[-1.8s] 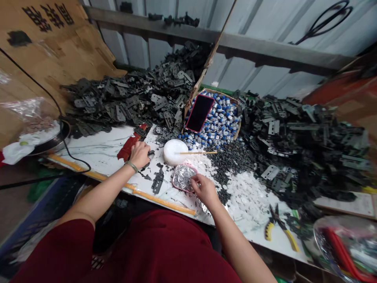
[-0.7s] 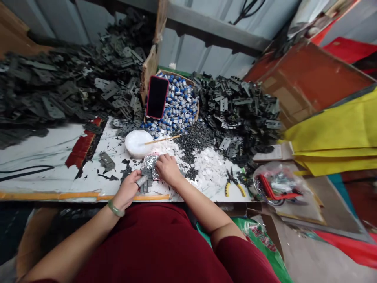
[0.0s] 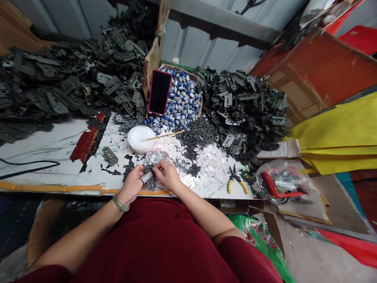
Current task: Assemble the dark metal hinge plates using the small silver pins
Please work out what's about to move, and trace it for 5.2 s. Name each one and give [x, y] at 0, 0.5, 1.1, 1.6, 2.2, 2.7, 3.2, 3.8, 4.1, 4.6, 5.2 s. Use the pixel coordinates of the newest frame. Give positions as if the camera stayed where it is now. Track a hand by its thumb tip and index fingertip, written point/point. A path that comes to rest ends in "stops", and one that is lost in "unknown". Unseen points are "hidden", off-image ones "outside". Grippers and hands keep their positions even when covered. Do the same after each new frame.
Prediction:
dark grey metal hinge plate: [150, 178] [151, 179] [155, 182] [156, 185] [157, 186] [156, 186] [156, 189] [158, 188] stops
small white plastic disc: hidden hidden hidden hidden hidden hidden hidden [207, 162] [170, 176] [168, 181] [168, 181]
left hand: [155, 175]/[146, 173] [157, 177]/[152, 173] [162, 180]/[155, 176] [163, 183]/[157, 179] [164, 184]/[159, 179] [162, 184]/[157, 180] [162, 189]/[158, 182] [164, 188]/[161, 181] [165, 187]/[168, 178] [161, 190]/[169, 180] [162, 188]/[168, 180]
right hand: [153, 168]/[154, 171] [180, 160]/[179, 162] [160, 177]/[162, 179] [164, 176]/[162, 178] [176, 168]/[176, 169] [160, 176]/[162, 177] [198, 170]/[197, 171] [205, 161]/[205, 161] [170, 182]/[172, 181] stops

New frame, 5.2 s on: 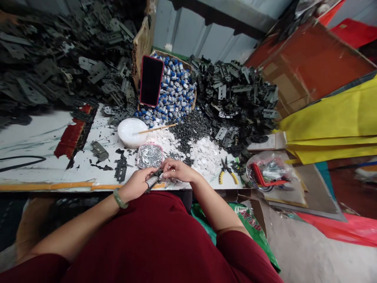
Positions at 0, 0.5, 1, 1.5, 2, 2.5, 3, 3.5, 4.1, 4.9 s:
dark grey metal hinge plate: [153, 181] [149, 186] [150, 176] [145, 167] [135, 169] [123, 160] [120, 187] [110, 193] [115, 180] [104, 188]
black metal hinge cover plate: [121, 167] [121, 167] [121, 167] [121, 167] [121, 167] [121, 167] [121, 167] [121, 167] [133, 176] [109, 182]
thin wooden stick: [157, 128] [157, 128] [157, 128] [157, 128] [157, 128] [157, 120] [154, 130] [152, 122] stops
small blue and white cylinder: hidden [177, 120] [172, 135] [151, 164] [142, 167] [131, 159] [128, 187] [117, 191] [122, 179] hidden
small white plastic disc: [161, 174] [156, 175] [152, 165] [144, 161] [136, 157] [125, 149] [130, 172] [116, 179] [120, 167] hidden
left hand: [155, 182]/[162, 173] [157, 181]/[153, 176] [156, 169]/[151, 166] [147, 164]/[141, 159] [140, 162]/[135, 160] [128, 151]/[123, 150] [128, 177]/[128, 173] [115, 183]/[112, 183] [120, 171]/[119, 169] [111, 184]/[110, 175]
right hand: [161, 176]/[164, 175] [173, 121]/[174, 121] [170, 135]/[169, 134] [151, 162]/[150, 164] [173, 126]/[171, 127] [174, 108]/[172, 114] [165, 111]/[165, 118] [130, 151]/[121, 150] [131, 170]/[133, 163] [104, 179]/[118, 177]

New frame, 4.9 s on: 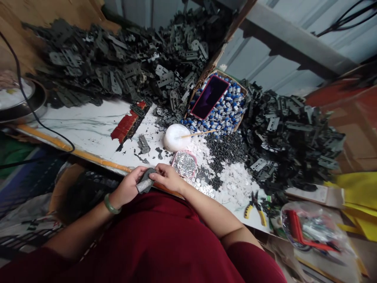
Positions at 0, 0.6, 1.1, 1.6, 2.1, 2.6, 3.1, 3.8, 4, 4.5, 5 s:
dark grey metal hinge plate: [145, 182] [145, 180] [143, 178] [170, 187] [177, 190] [178, 183] [180, 190] [179, 194] [180, 194] [183, 196] [175, 176]
black metal hinge cover plate: [147, 178] [146, 175] [145, 175] [169, 184] [175, 189] [177, 181] [178, 187] [177, 191] [178, 191] [182, 192] [172, 177]
left hand: [152, 181]/[152, 172] [151, 179]/[146, 170] [150, 171]/[150, 167] [176, 186]/[172, 179] [186, 182]/[185, 184] [184, 174]/[184, 176] [180, 191]/[180, 185] [181, 194]/[178, 193] [180, 194]/[181, 189] [184, 197]/[183, 194] [179, 166]/[178, 170]
right hand: [149, 175]/[158, 176] [148, 170]/[153, 174] [154, 166]/[153, 167] [173, 175]/[173, 178] [212, 175]/[210, 175] [188, 173]/[183, 170] [185, 180]/[185, 182] [185, 187]/[185, 187] [190, 186]/[186, 188] [188, 206]/[186, 192] [185, 171]/[179, 184]

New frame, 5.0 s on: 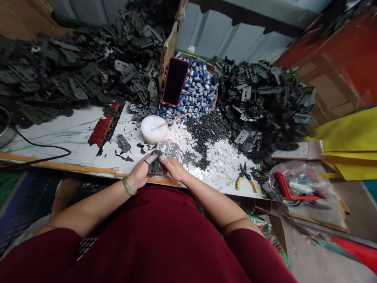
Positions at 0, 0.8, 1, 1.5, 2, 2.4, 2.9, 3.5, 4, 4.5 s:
dark grey metal hinge plate: [123, 144] [123, 144] [125, 145] [157, 163] [150, 164] [156, 162] [161, 161] [162, 165] [163, 165] [160, 167]
left hand: [156, 154]/[157, 158] [111, 161]/[114, 160] [117, 148]/[129, 145] [152, 161]/[162, 161] [154, 161]/[152, 158] [159, 160]/[157, 157] [166, 160]/[162, 156] [166, 162]/[161, 160] [168, 162]/[161, 158] [167, 164]/[165, 160]
right hand: [160, 156]/[162, 171] [157, 163]/[156, 157] [161, 165]/[159, 161] [171, 151]/[161, 159] [178, 154]/[177, 153] [168, 151]/[169, 153] [170, 151]/[170, 153] [167, 155]/[167, 158] [169, 154]/[168, 152] [177, 155]/[176, 154]

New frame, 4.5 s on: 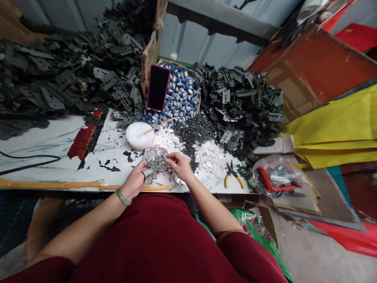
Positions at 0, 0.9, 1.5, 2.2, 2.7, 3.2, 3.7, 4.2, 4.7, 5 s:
dark grey metal hinge plate: [148, 175] [159, 181] [157, 180] [157, 182] [158, 184] [157, 192] [161, 210] [165, 188] [163, 180] [161, 177]
small white plastic disc: hidden hidden hidden hidden hidden hidden hidden hidden [208, 155] [170, 163]
left hand: [155, 171]/[152, 166] [164, 179]/[159, 175] [163, 179]/[159, 175] [163, 181]/[159, 174] [162, 184]/[157, 176] [163, 194]/[158, 182] [168, 211]/[160, 199] [172, 187]/[165, 180] [168, 181]/[165, 173] [167, 176]/[166, 167]
right hand: [165, 160]/[165, 159] [165, 174]/[163, 175] [174, 156]/[171, 156] [171, 164]/[171, 166] [160, 172]/[161, 173] [160, 178]/[161, 178] [179, 186]/[179, 187] [210, 159]/[208, 160] [207, 152]/[205, 153] [172, 163]/[172, 165]

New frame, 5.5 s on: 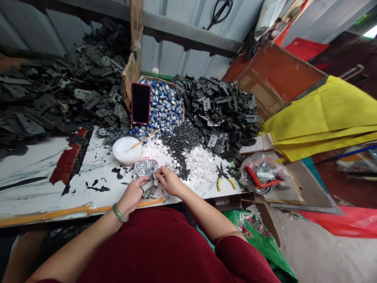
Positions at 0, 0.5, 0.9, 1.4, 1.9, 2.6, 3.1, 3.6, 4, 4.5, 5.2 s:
dark grey metal hinge plate: [148, 188] [147, 188] [148, 189] [147, 190] [146, 197] [142, 181] [136, 185] [121, 179] [118, 189] [128, 194] [143, 187]
small blue and white cylinder: hidden hidden hidden hidden [158, 135] [147, 175] [143, 183] [128, 176] [128, 190] [136, 193] [151, 184]
small white plastic disc: [155, 179] [153, 180] [154, 180] [153, 181] [152, 185] [143, 178] [137, 174] [121, 167] [127, 177] [135, 181] [145, 174]
left hand: [152, 188]/[152, 179] [151, 187]/[151, 179] [151, 186]/[152, 179] [151, 188]/[152, 180] [155, 192]/[149, 187] [145, 176]/[139, 172] [141, 178]/[139, 175] [124, 170]/[120, 169] [126, 181]/[127, 176] [134, 186]/[136, 177] [147, 179]/[144, 175]
right hand: [156, 175]/[156, 178] [154, 176]/[154, 178] [155, 176]/[155, 178] [153, 177]/[155, 179] [155, 138]/[158, 138] [147, 174]/[144, 175] [155, 142]/[157, 138] [157, 124]/[158, 129] [160, 129]/[159, 134] [216, 146]/[218, 146] [182, 151]/[180, 145]

